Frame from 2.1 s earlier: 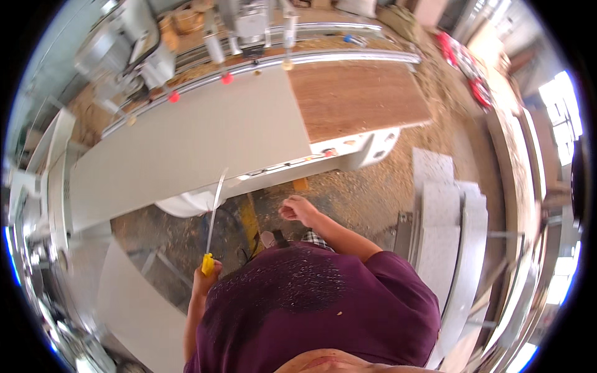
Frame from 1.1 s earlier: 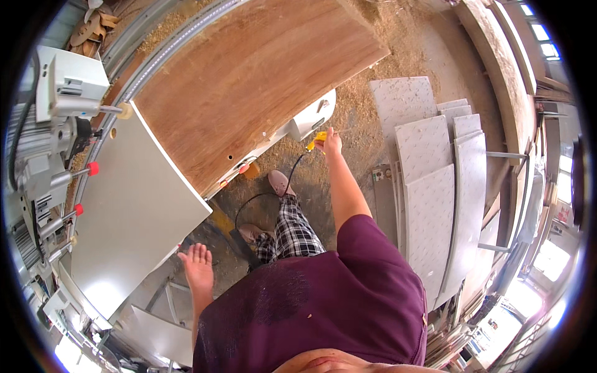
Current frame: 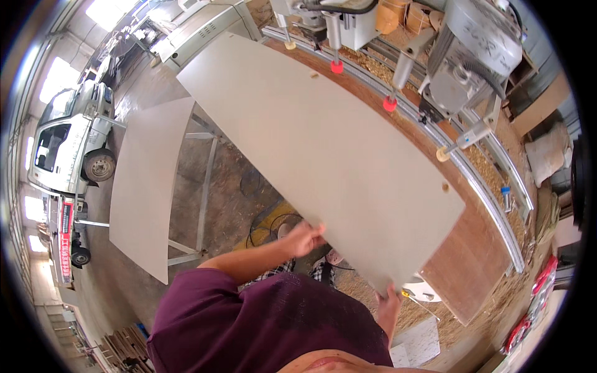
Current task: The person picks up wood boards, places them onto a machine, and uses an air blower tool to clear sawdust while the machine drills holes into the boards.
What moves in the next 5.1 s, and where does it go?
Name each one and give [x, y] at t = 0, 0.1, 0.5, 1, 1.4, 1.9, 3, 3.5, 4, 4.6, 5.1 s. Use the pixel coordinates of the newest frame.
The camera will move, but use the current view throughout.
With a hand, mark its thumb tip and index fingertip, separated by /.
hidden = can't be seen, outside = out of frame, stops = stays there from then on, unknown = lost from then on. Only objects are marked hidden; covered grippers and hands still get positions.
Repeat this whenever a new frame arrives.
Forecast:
long beige wood board: [322, 159] [322, 170] [309, 175] [295, 155] [243, 179] [184, 228] [153, 199] [150, 195] [134, 181] [129, 182] [119, 245]
left hand: [323, 224]/[326, 218] [314, 230]/[323, 230] [251, 187]/[266, 187] [259, 191]/[268, 194] [224, 223]/[237, 224] [183, 273]/[194, 268] [172, 245]/[169, 254] [186, 251]/[171, 254] [177, 238]/[170, 251] [175, 232]/[165, 243] [164, 239]/[164, 248]
right hand: [393, 285]/[395, 281] [400, 310]/[400, 306] [443, 275]/[454, 276] [426, 191]/[438, 189] [376, 171]/[390, 177] [189, 159]/[210, 156] [146, 174]/[150, 173] [159, 218]/[165, 224] [147, 180]/[149, 185] [141, 159]/[144, 163] [172, 235]/[163, 238]

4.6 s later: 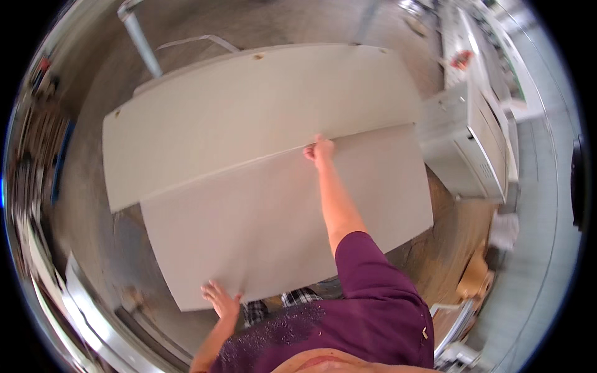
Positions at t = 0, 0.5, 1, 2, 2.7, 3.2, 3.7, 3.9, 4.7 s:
long beige wood board: [261, 107] [132, 173] stops
long beige wood board with printed film backing: [94, 355] [94, 355] [94, 355] [94, 355] outside outside outside outside outside
left hand: [240, 293]/[212, 279] [231, 312]/[211, 299] outside outside outside outside outside outside outside
right hand: [319, 133]/[313, 143] [237, 300]/[220, 285] [210, 283]/[208, 269] outside outside outside outside outside outside

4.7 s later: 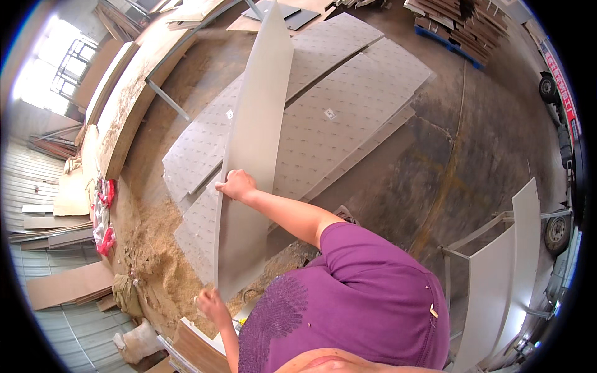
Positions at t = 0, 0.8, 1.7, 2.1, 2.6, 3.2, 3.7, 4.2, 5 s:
yellow air blow gun: [243, 322] [243, 322] [243, 322] hidden hidden hidden hidden [261, 317] [255, 315]
long beige wood board with printed film backing: [252, 159] [282, 195] [252, 297] outside outside [297, 368] [259, 357] [252, 353] [257, 357]
left hand: [216, 291]/[209, 294] [256, 327]/[233, 339] outside outside outside outside/[327, 371] [297, 372]/[295, 367] outside/[287, 371] outside
right hand: [218, 184]/[232, 190] [308, 158]/[299, 170] [177, 260]/[181, 269] outside outside outside [265, 364]/[260, 365] [260, 315]/[254, 306] [249, 317]/[252, 312]

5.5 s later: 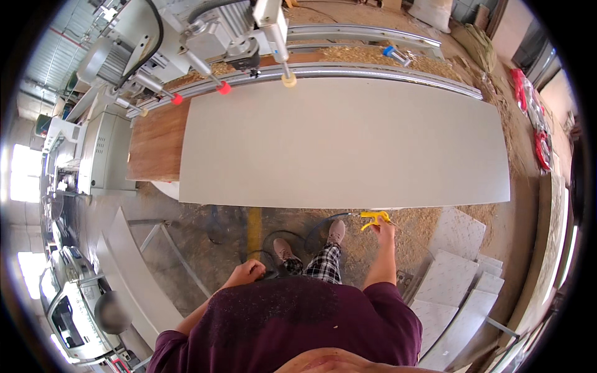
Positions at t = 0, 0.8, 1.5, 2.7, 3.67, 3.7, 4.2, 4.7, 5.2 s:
yellow air blow gun: [375, 217] [193, 255] [234, 242] [216, 244] [211, 261] [201, 259] [213, 227] [227, 200] [172, 214]
long beige wood board with printed film backing: [345, 140] [338, 137] [367, 138] [374, 129] [367, 136] [367, 137] [371, 136] [368, 138] [315, 153]
left hand: [263, 267]/[262, 268] [192, 261]/[195, 264] [231, 254]/[224, 246] [205, 261]/[205, 260] [202, 270]/[204, 273] [198, 269]/[200, 272] [215, 231]/[217, 231] [233, 192]/[229, 189] [172, 204]/[175, 203]
right hand: [379, 218]/[378, 218] [308, 192]/[298, 194] [372, 193]/[362, 193] [380, 180]/[369, 182] [393, 189]/[385, 191] [396, 190]/[387, 191] [424, 184]/[417, 187] [442, 192]/[440, 193] [356, 202]/[356, 203]

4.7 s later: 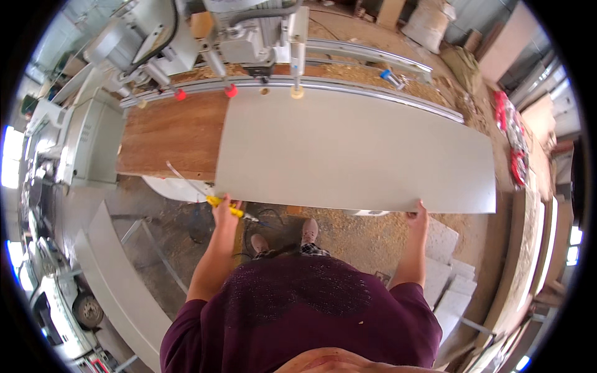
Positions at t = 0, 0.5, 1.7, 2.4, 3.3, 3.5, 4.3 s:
yellow air blow gun: [216, 202] [155, 214] [192, 223] [191, 241] [201, 247] [236, 232] [215, 209]
long beige wood board with printed film backing: [354, 149] [305, 160] [262, 145] [266, 144] [292, 151] [299, 147] [257, 148]
left hand: [227, 194]/[223, 192] [161, 204]/[163, 204] [200, 230]/[201, 226] [200, 245]/[199, 244] [214, 256]/[216, 252] [246, 242]/[248, 239] [225, 209]/[225, 209]
right hand: [418, 199]/[416, 200] [343, 206]/[342, 207] [282, 185]/[282, 187] [288, 193]/[286, 195] [386, 195]/[380, 196] [413, 195]/[409, 196] [367, 208]/[362, 206]

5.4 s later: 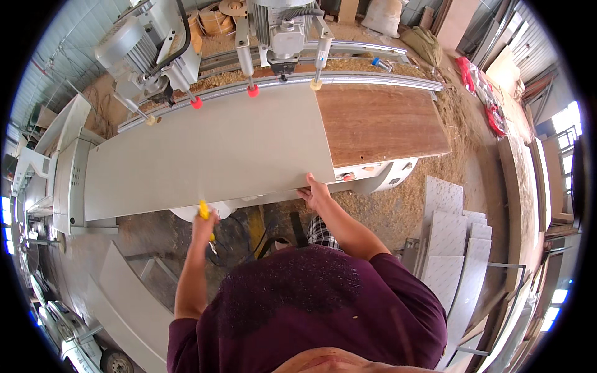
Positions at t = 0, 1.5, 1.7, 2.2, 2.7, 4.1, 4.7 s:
yellow air blow gun: [204, 211] [272, 284] [202, 277] [169, 266] [233, 251] [405, 200] [387, 192]
left hand: [214, 210]/[213, 211] [286, 285]/[282, 282] [213, 272]/[215, 281] [182, 266]/[182, 273] [242, 257]/[239, 256] [283, 243]/[280, 245] [252, 221]/[258, 224]
right hand: [309, 173]/[307, 176] [345, 229]/[342, 232] [353, 229]/[351, 231] [337, 199]/[341, 187] [327, 196]/[330, 179] [410, 198]/[409, 199] [395, 190]/[391, 193]

